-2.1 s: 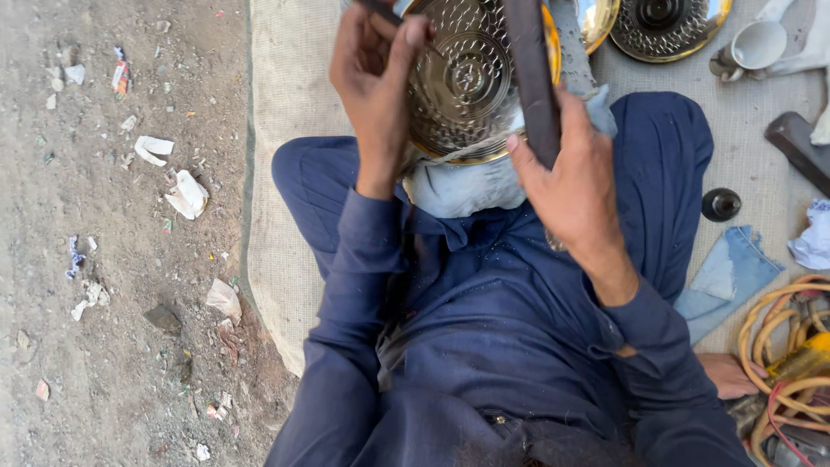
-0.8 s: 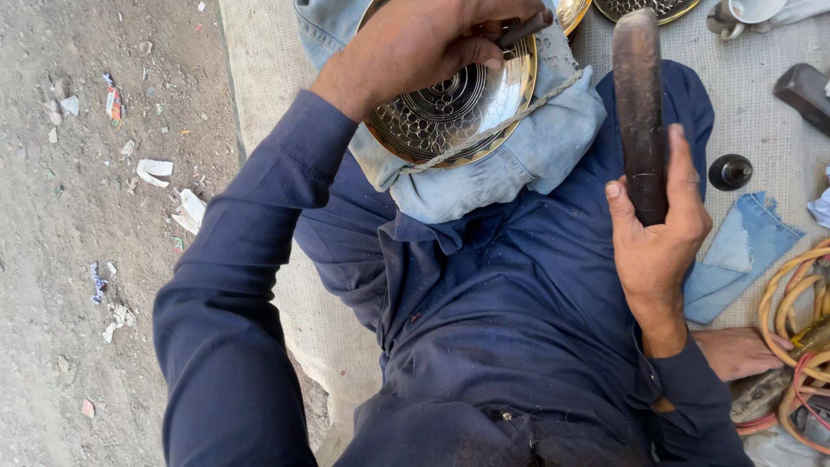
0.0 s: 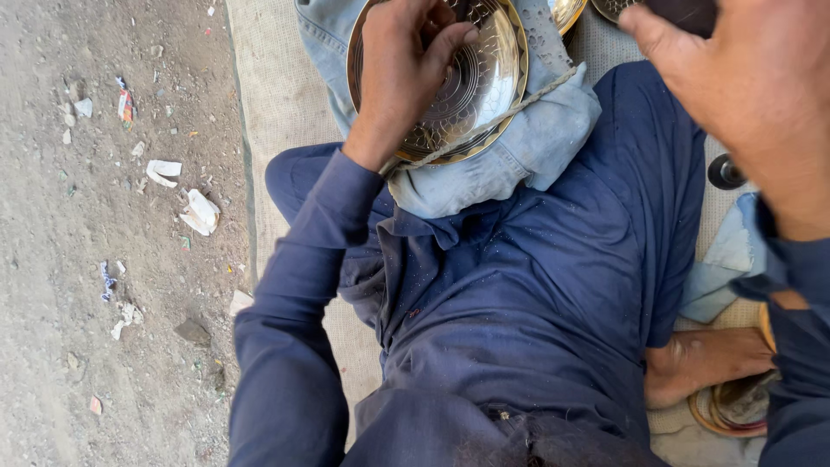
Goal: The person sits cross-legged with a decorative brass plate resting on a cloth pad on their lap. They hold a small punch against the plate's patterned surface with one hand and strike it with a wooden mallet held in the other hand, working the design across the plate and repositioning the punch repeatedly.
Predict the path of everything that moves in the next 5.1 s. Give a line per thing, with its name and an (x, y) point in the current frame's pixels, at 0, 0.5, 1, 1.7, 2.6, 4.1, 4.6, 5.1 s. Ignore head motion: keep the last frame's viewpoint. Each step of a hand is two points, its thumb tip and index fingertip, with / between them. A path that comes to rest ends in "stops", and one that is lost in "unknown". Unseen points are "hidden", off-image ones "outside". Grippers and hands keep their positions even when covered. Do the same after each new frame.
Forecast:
dark wooden mallet stick: (681, 13) (610, 12) (712, 21) (684, 114) (675, 56) (682, 101) (573, 177) (638, 146)
small metal punch: (477, 16) (432, 19) (470, 26) (523, 35) hidden (508, 40) (521, 86) (516, 58)
left hand: (469, 28)/(449, 14) (450, 31)/outside (471, 28)/(452, 26) (502, 61)/(514, 27) (483, 48)/(469, 26) (496, 66)/(486, 46) (503, 100)/(549, 69) (494, 79)/(534, 40)
right hand: (632, 46)/outside (612, 30)/outside (658, 59)/(671, 29) (609, 167)/(682, 85) (646, 91)/(677, 32) (612, 154)/(674, 52) (552, 244)/(626, 191) (575, 193)/(641, 129)

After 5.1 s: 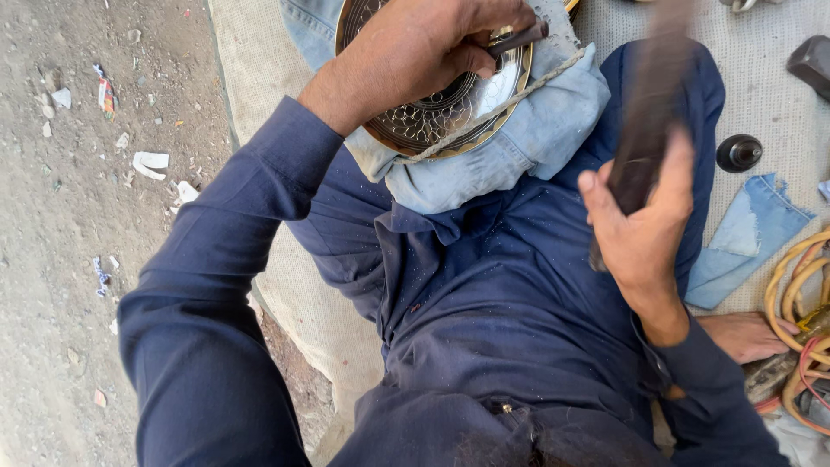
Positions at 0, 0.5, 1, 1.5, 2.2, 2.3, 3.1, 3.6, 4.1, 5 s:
dark wooden mallet stick: (645, 130) (656, 44) (614, 36) (607, 84) (588, 156) (590, 169) (626, 142) (659, 147) (639, 166) (639, 154)
small metal punch: (516, 39) (464, 15) (454, 15) (493, 23) (519, 76) (518, 90) (516, 48) (512, 69) hidden hidden
left hand: (493, 62)/(535, 19) (473, 42)/(453, 15) (466, 38)/(445, 14) (481, 59)/(488, 16) (498, 94)/(543, 60) (494, 106)/(542, 79) (496, 83)/(527, 37) (491, 93)/(528, 54) (431, 26)/(430, 9) (374, 66)/(322, 8)
right hand: (578, 180)/(648, 112) (634, 87)/(670, 18) (618, 106)/(649, 29) (585, 154)/(622, 93) (553, 225)/(601, 185) (543, 238)/(587, 205) (567, 201)/(602, 172) (560, 204)/(612, 171) (584, 206)/(610, 179) (629, 159)/(611, 149)

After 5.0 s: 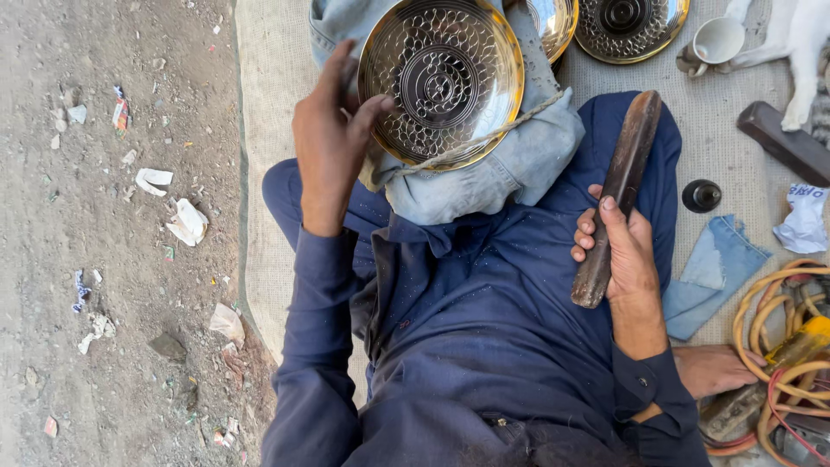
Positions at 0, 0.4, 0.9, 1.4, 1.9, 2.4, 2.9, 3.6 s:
dark wooden mallet stick: (617, 195) (617, 196) (614, 199) (609, 204) (653, 140) (602, 49) (612, 62) (663, 133)
small metal punch: hidden (283, 194) (346, 113) (391, 75) (422, 67) (431, 58) (466, 52) (521, 86)
left hand: (382, 98)/(341, 45) (307, 191)/(289, 186) (367, 115)/(353, 99) (407, 76)/(383, 49) (442, 75)/(405, 37) (454, 67)/(421, 35) (481, 72)/(464, 26) (502, 109)/(532, 67)
right hand: (609, 198)/(593, 190) (611, 197)/(594, 191) (606, 201)/(591, 194) (603, 207)/(584, 200) (599, 182)/(626, 148) (601, 72)/(614, 20) (623, 90)/(633, 48) (603, 194)/(661, 137)

